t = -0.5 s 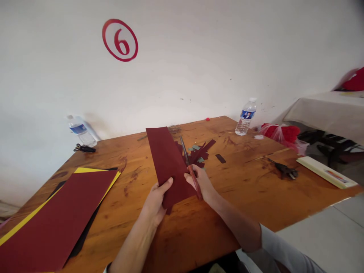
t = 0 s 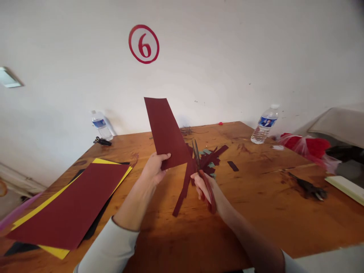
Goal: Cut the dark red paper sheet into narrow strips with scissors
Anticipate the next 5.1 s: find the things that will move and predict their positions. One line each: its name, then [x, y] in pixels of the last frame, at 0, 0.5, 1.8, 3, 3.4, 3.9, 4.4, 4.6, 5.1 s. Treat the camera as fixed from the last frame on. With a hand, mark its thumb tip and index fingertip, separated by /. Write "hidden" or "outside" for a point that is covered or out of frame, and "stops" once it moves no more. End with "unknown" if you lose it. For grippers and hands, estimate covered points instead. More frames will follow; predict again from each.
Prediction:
dark red paper sheet: [167, 133] [159, 126] [165, 121] stops
left hand: [174, 155]/[171, 147] [169, 148]/[167, 139] [176, 148]/[172, 140] [176, 147]/[173, 139] [176, 147]/[173, 139] [176, 148]/[173, 137] [176, 148]/[173, 141] stops
right hand: [191, 175]/[193, 182] [190, 188]/[192, 188] [193, 185]/[194, 186] stops

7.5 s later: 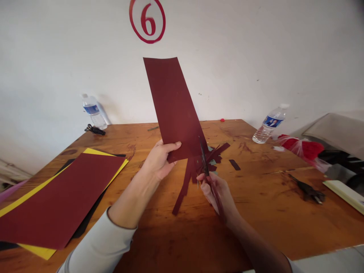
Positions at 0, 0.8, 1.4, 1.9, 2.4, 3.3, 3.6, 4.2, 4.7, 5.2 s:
dark red paper sheet: [173, 109] [173, 109] [173, 110] [173, 110] [178, 117] [178, 125] [177, 124] [181, 125] stops
left hand: [184, 144]/[180, 136] [184, 144]/[181, 131] [183, 143]/[181, 136] [183, 143]/[181, 132] [186, 148]/[184, 141] [183, 150]/[183, 139] [183, 150]/[183, 139] [185, 152]/[185, 140] [185, 152]/[186, 142] [185, 153]/[187, 144]
right hand: [198, 184]/[199, 183] [199, 184]/[200, 184] [199, 185]/[200, 186] [197, 183]/[200, 186] [198, 178]/[199, 187] [193, 177]/[198, 183] stops

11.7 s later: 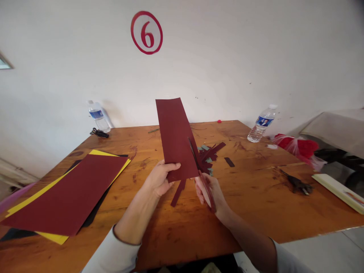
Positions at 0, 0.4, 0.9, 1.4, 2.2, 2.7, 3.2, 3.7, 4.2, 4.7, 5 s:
dark red paper sheet: [176, 139] [176, 139] [177, 140] [176, 141] [180, 144] stops

